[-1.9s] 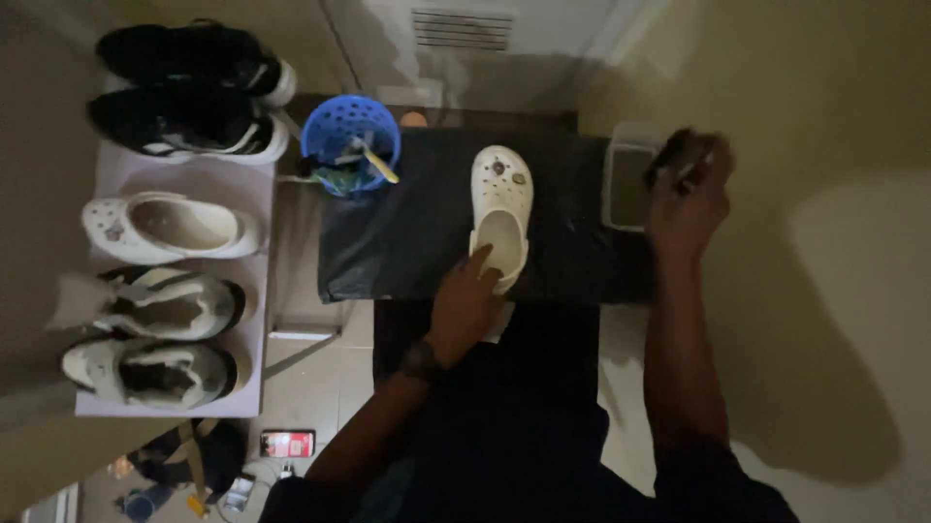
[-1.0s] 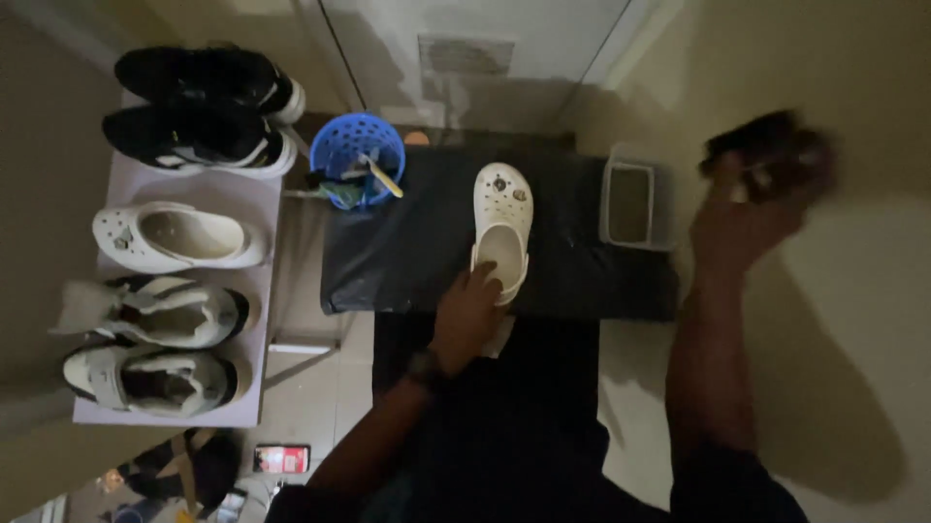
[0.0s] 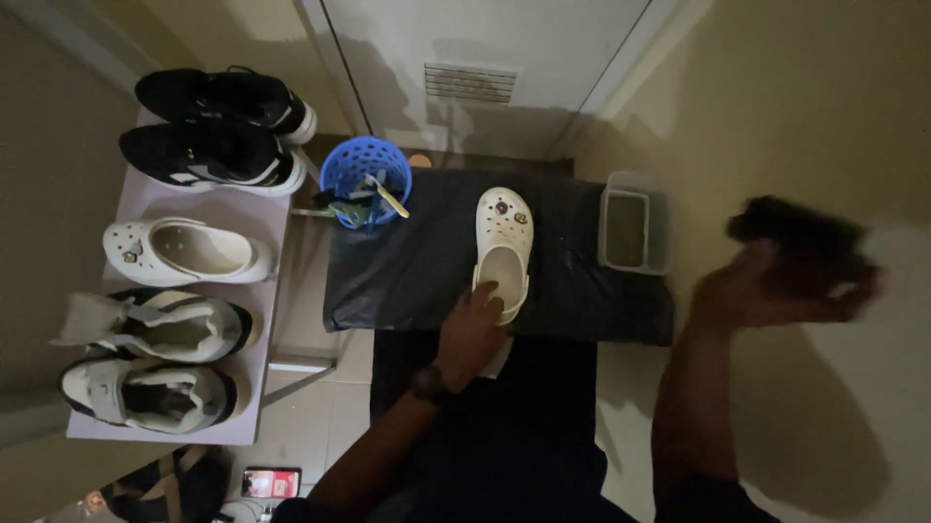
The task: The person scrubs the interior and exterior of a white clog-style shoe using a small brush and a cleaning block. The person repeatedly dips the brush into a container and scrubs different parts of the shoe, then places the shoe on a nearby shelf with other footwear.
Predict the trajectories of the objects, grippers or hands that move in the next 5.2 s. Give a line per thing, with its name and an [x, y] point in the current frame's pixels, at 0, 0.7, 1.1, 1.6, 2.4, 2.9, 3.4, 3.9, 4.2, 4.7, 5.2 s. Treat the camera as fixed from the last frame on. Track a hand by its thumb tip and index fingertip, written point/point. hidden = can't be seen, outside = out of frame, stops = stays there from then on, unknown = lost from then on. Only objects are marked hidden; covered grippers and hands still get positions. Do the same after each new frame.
white clog shoe with charms: [502, 253] [500, 255] [498, 258] [496, 250] [484, 251] [486, 249] [483, 241] [478, 246] [480, 248] [486, 239] [482, 249]
wooden scrub brush with dark bristles: [797, 234] [728, 211] [692, 220] [649, 222] [545, 222] [546, 207] [481, 270] [523, 232] [552, 201] [456, 292] [537, 212]
left hand: [507, 327]/[500, 309] [506, 320]/[498, 307] [475, 308]/[467, 276] [462, 295]/[460, 260] [484, 312]/[444, 262] [479, 310]/[449, 272] [476, 306]/[449, 266] [471, 299]/[444, 263] [472, 299]/[445, 263] [452, 297]/[440, 262] [476, 307]/[436, 263]
right hand: [758, 238]/[852, 266] [709, 224]/[781, 217] [680, 228]/[742, 217] [654, 224]/[686, 205] [520, 248]/[561, 199] [520, 228]/[552, 176] [462, 292]/[472, 240] [494, 252]/[513, 204] [523, 212]/[544, 171] [430, 314]/[442, 262] [510, 230]/[534, 182]

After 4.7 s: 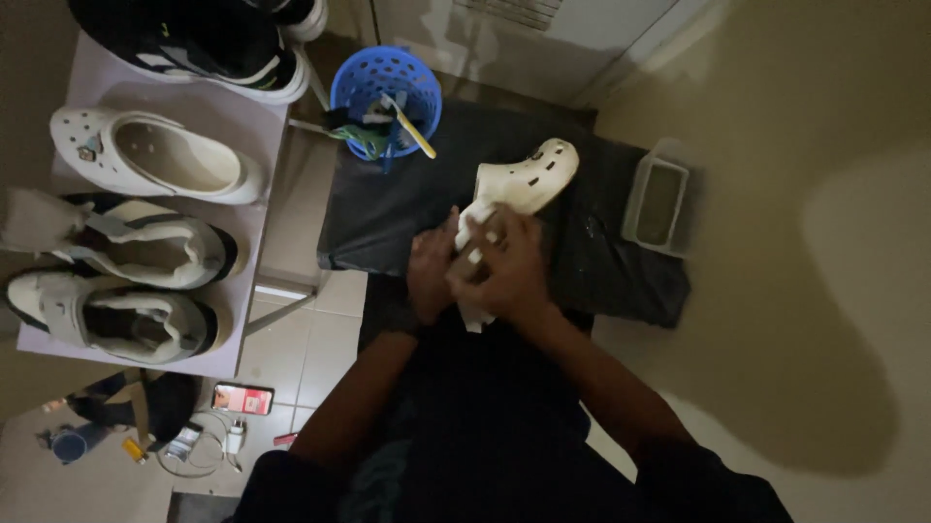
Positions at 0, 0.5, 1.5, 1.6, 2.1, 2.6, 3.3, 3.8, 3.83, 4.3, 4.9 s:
wooden scrub brush with dark bristles: [479, 250] [579, 171] [533, 213] [561, 187] [558, 184] [481, 247] [550, 192] [484, 250] [490, 246] [602, 153] [479, 247]
left hand: [465, 250]/[459, 210] [489, 263]/[454, 210] [485, 262]/[452, 210] [488, 263]/[452, 209] [487, 264]/[451, 209] [481, 263]/[453, 213] [487, 262]/[453, 209] [482, 259]/[455, 216] [479, 258]/[453, 213] [489, 264]/[451, 207] [479, 259]/[454, 215]
right hand: [446, 268]/[469, 214] [543, 186]/[583, 135] [494, 237]/[524, 179] [525, 205]/[560, 152] [526, 193]/[559, 144] [447, 268]/[470, 211] [518, 203]/[552, 155] [445, 277]/[470, 221] [453, 269]/[477, 214] [563, 159]/[600, 120] [445, 271]/[466, 223]

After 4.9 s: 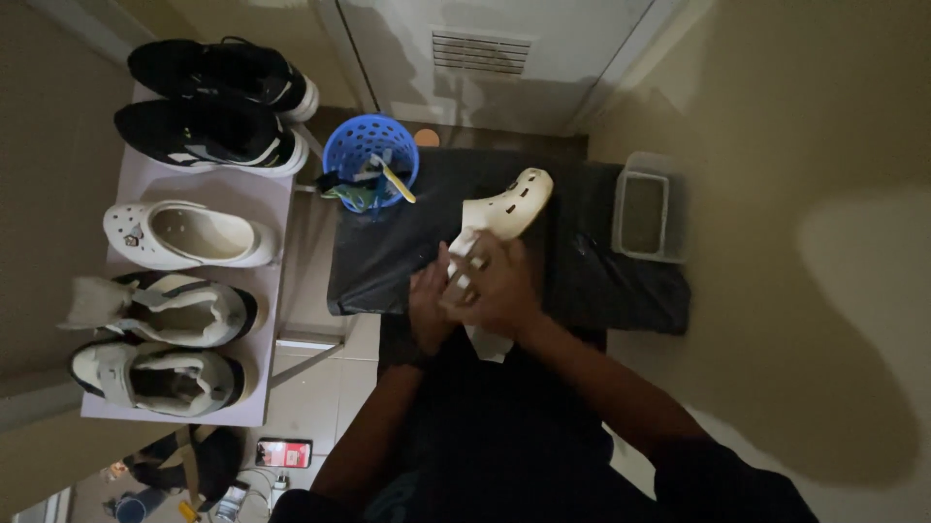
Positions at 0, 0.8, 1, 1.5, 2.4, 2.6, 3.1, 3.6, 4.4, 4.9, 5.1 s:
wooden scrub brush with dark bristles: [465, 275] [576, 163] [541, 199] [459, 280] [524, 216] [481, 252] [495, 242] [490, 244] [523, 219] [473, 297] [469, 307]
right hand: [437, 300]/[449, 254] [547, 173]/[567, 133] [515, 218]/[532, 172] [433, 308]/[443, 257] [493, 232]/[518, 185] [455, 276]/[469, 228] [469, 273]/[474, 218] [468, 261]/[475, 216] [492, 249]/[507, 196] [449, 319]/[458, 271] [444, 331]/[453, 282]

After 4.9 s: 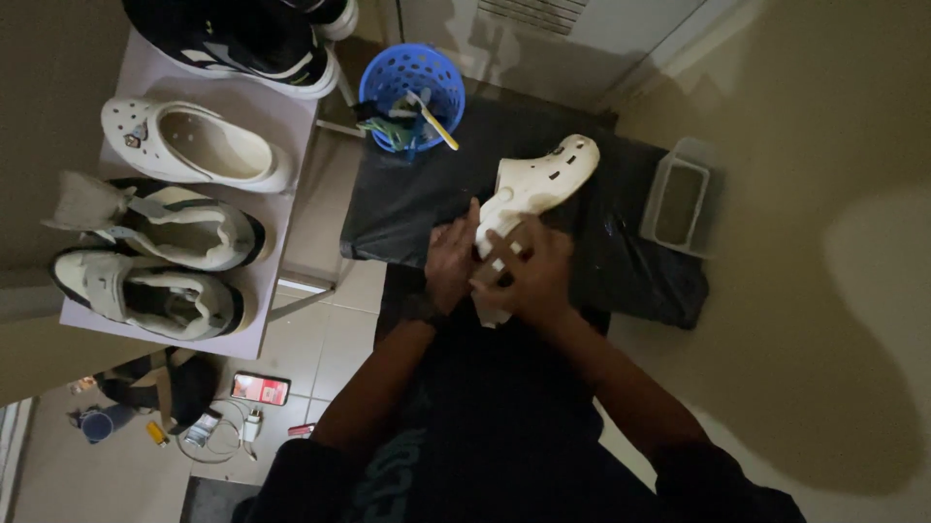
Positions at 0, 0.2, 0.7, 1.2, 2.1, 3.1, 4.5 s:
wooden scrub brush with dark bristles: [500, 260] [496, 270] [586, 176] [482, 265] [509, 221] [561, 164] [501, 215]
left hand: [495, 247]/[477, 204] [488, 241]/[477, 204] [510, 259]/[474, 200] [475, 239]/[480, 207] [504, 252]/[475, 200] [512, 254]/[478, 201] [501, 242]/[482, 204]
right hand: [471, 279]/[490, 230] [465, 291]/[484, 241] [544, 194]/[577, 148] [456, 285]/[465, 235] [486, 241]/[493, 196] [529, 183]/[554, 132] [465, 233]/[484, 188]

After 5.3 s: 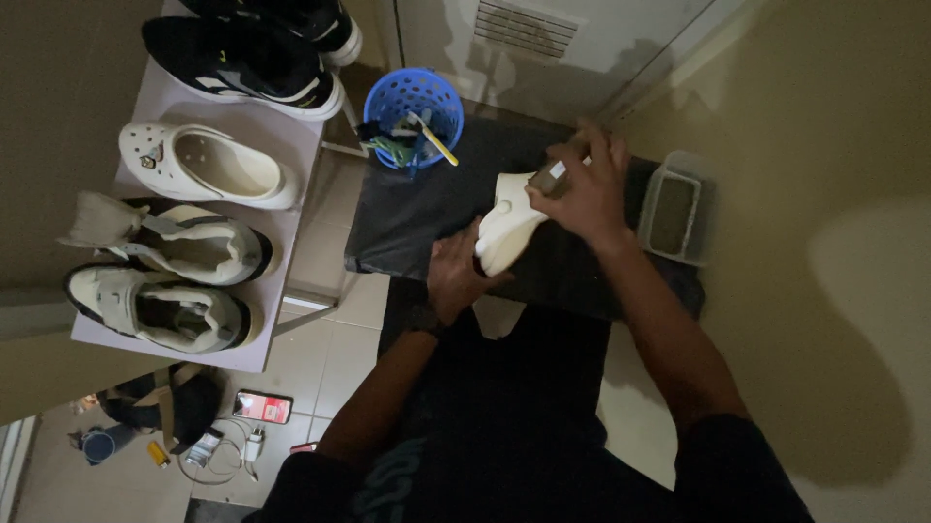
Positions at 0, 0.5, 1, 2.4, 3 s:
wooden scrub brush with dark bristles: [557, 169] [509, 232] [505, 241] [518, 216] [542, 189]
left hand: [512, 274]/[479, 220] [493, 262]/[482, 220] [493, 256]/[483, 216] [508, 269]/[483, 220] [512, 270]/[482, 219]
right hand: [528, 194]/[547, 152] [481, 259]/[507, 202] [482, 271]/[506, 221] [494, 241]/[522, 207] [516, 215]/[541, 177]

